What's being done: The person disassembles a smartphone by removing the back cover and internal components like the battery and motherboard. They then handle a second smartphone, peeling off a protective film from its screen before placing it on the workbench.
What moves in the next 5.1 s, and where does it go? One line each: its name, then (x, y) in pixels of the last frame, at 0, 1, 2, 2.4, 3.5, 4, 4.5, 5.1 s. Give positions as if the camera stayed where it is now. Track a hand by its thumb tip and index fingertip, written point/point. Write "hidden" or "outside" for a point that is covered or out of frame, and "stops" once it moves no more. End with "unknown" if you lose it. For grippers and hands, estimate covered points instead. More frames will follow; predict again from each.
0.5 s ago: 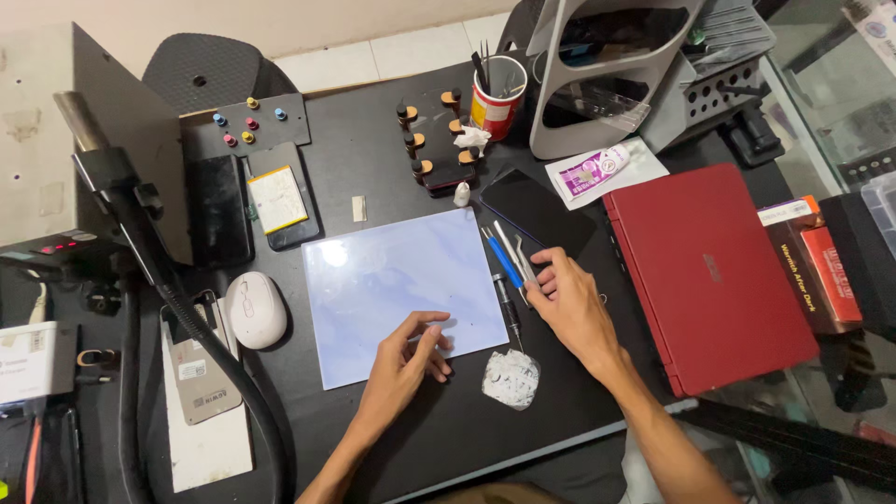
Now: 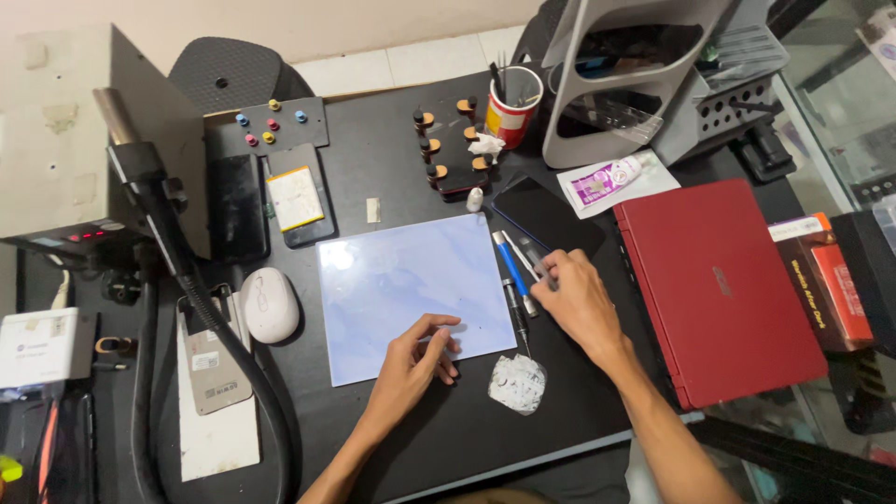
blue-handled pry tool: (512, 270) (512, 270) (426, 307) (437, 313) (539, 46) hidden hidden hidden
metal tweezers and slim silver tool: (529, 262) (532, 248) (478, 299) (480, 305) (538, 33) hidden hidden hidden
black precision screwdriver: (515, 311) (515, 311) (515, 311) (515, 311) (515, 311) (515, 311) (515, 311) (529, 290)
left hand: (445, 333)/(460, 325) (447, 331)/(463, 322) (432, 331)/(438, 297) (443, 339)/(446, 300) (424, 312)/(433, 299) stops
right hand: (537, 283)/(548, 265) (520, 263)/(532, 258) (473, 309)/(465, 315) (477, 320)/(461, 316) (520, 2)/(526, 53) (479, 40)/(498, 37) (496, 338)/(514, 305) (533, 298)/(540, 283)

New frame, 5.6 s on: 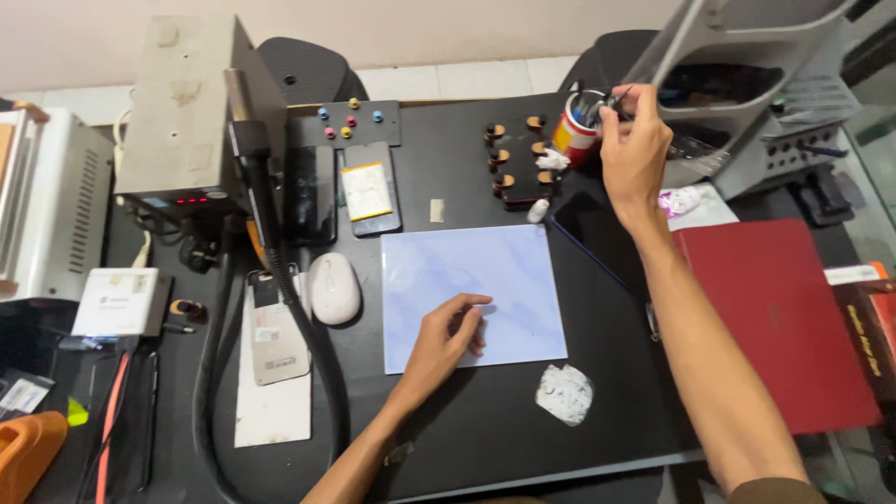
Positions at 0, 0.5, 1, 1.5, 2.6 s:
left hand: (479, 311)/(492, 302) (467, 303)/(478, 295) (452, 295)/(467, 290) (412, 286)/(425, 282) (412, 279)/(424, 274)
right hand: (605, 103)/(617, 92) (486, 393)/(490, 328) (465, 396)/(487, 333) (502, 360)/(548, 312) (390, 442)/(389, 431)

